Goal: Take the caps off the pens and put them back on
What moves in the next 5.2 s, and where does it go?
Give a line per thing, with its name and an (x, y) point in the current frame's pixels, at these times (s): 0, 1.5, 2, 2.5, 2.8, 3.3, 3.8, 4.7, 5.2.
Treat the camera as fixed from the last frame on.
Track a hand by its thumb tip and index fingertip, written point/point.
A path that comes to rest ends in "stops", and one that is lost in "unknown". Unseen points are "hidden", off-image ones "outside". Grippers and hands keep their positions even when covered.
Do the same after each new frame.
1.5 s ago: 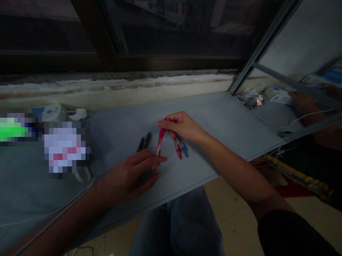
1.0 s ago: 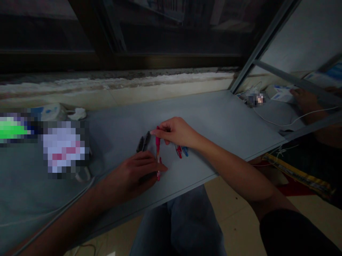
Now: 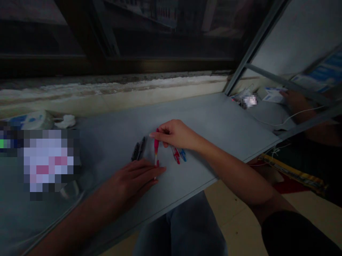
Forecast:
red gel pen: (156, 153) (154, 147) (155, 146) (168, 150) stops
black gel pen: (142, 150) (142, 150) (142, 150) (142, 150) (142, 152) (154, 152) (155, 153) (140, 142) (144, 144)
left hand: (154, 178)/(166, 171) (146, 181)/(160, 178) (148, 178)/(162, 174) (145, 162)/(131, 167) (141, 161)/(132, 170) (143, 167)/(141, 166) (140, 166)/(145, 172) (132, 152)/(138, 153) (137, 155)/(139, 153)
right hand: (146, 135)/(163, 142) (143, 134)/(159, 140) (145, 133)/(160, 139) (158, 130)/(172, 135) (147, 143)/(165, 146) (138, 139)/(164, 152) (143, 148)/(168, 148) (151, 131)/(153, 122) (155, 125)/(159, 108)

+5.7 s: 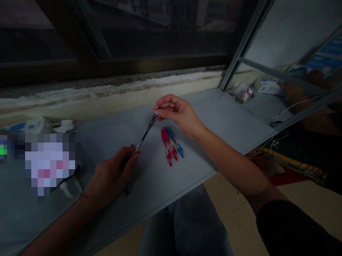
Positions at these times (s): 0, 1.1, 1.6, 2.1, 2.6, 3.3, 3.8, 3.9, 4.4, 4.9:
black gel pen: (142, 142) (136, 146) (138, 150) (138, 148) (139, 153) (150, 151) (152, 149) (152, 150) (154, 149) (154, 154)
left hand: (137, 158)/(138, 155) (132, 155)/(135, 155) (132, 156)/(136, 155) (132, 155)/(135, 153) (137, 162)/(142, 149) (146, 178)/(157, 169) (147, 176)/(157, 167) (147, 176)/(156, 167) (151, 176)/(157, 159) (150, 178)/(158, 166)
right hand: (152, 113)/(159, 106) (146, 124)/(158, 131) (148, 129)/(163, 135) (148, 130)/(163, 138) (146, 132)/(161, 139) (145, 130)/(160, 137) (148, 131)/(163, 136) (149, 132)/(163, 136) (150, 133)/(163, 138) (150, 136)/(162, 143)

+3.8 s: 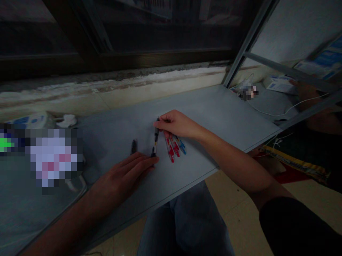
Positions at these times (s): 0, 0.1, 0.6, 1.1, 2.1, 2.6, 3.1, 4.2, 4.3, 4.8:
black gel pen: (155, 144) (155, 145) (157, 144) (157, 150) (157, 149) (166, 148) stops
black gel pen: (134, 148) (134, 148) (134, 148) (134, 148) (134, 148) (134, 148) (139, 150) (147, 148) (144, 147) (140, 142)
left hand: (149, 172)/(159, 163) (149, 171)/(159, 163) (154, 171)/(160, 155) (152, 173)/(160, 161) (156, 174)/(161, 164) (148, 161)/(141, 147) (141, 157)/(140, 145) (140, 155)/(148, 158) (138, 151)/(146, 155) (135, 148)/(142, 148)
right hand: (151, 127)/(165, 132) (151, 127)/(165, 132) (153, 128)/(166, 134) (153, 132)/(164, 139) (151, 134)/(164, 141) (159, 131)/(169, 134) (142, 144)/(162, 143) (148, 148)/(164, 145) (151, 146)/(157, 138) (151, 127)/(159, 133)

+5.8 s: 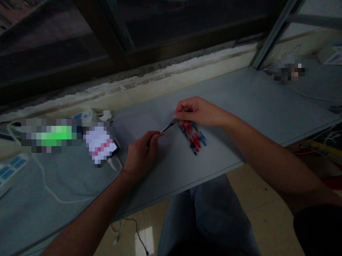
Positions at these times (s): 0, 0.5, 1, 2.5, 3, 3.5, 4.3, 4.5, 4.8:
black gel pen: (164, 130) (167, 126) (166, 132) (165, 133) (180, 141) (180, 143) (178, 145) (176, 142) (167, 141)
left hand: (157, 137)/(161, 135) (162, 139)/(162, 139) (162, 139)/(161, 140) (160, 139)/(161, 137) (176, 163)/(184, 154) (178, 165)/(186, 161) (178, 168)/(185, 164) (177, 165)/(181, 158) (177, 161)/(179, 156)
right hand: (172, 118)/(178, 120) (177, 106)/(179, 100) (169, 116)/(184, 124) (169, 116)/(188, 126) (167, 118)/(182, 123) (168, 123)/(182, 129) (166, 127)/(179, 132) (168, 118)/(182, 126) (187, 100)/(197, 108)

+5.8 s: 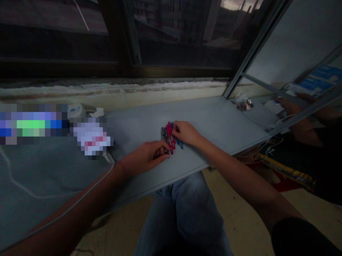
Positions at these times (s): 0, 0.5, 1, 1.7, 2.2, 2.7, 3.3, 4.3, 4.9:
red gel pen: (170, 140) (163, 138) (170, 134) stops
red gel pen: (173, 137) (166, 134) (171, 132) stops
blue gel pen: (178, 139) (170, 137) (172, 129) (165, 124) (163, 129) (163, 120) (161, 126) (161, 121) (160, 126)
black gel pen: (163, 140) (157, 136) (159, 134) stops
left hand: (168, 156)/(169, 153) (164, 154)/(164, 154) (163, 155)/(166, 154) (157, 140)/(154, 139) (158, 142)/(158, 144) unknown
right hand: (173, 131)/(175, 132) (165, 132)/(167, 131) (167, 128)/(163, 118) (158, 116)/(167, 123) (159, 115)/(173, 129) (165, 130)/(168, 126) (167, 125)/(168, 123) (167, 114)/(169, 112) (165, 117)/(173, 127)

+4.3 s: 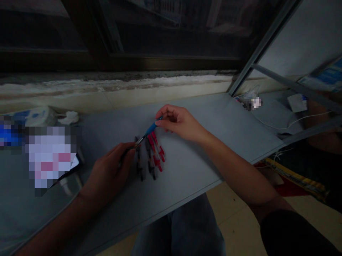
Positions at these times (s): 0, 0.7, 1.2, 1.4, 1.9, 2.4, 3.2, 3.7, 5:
blue gel pen: (141, 140) (140, 146) (143, 146) (140, 152) (155, 158) (153, 158) (152, 153) (153, 154) (182, 144)
right hand: (153, 124)/(157, 120) (151, 129)/(163, 140) (150, 132)/(167, 142) (147, 125)/(166, 138) (142, 138)/(161, 141) (142, 145)/(159, 145) (140, 153)/(162, 155) (142, 156)/(162, 158) (165, 129)/(164, 125)

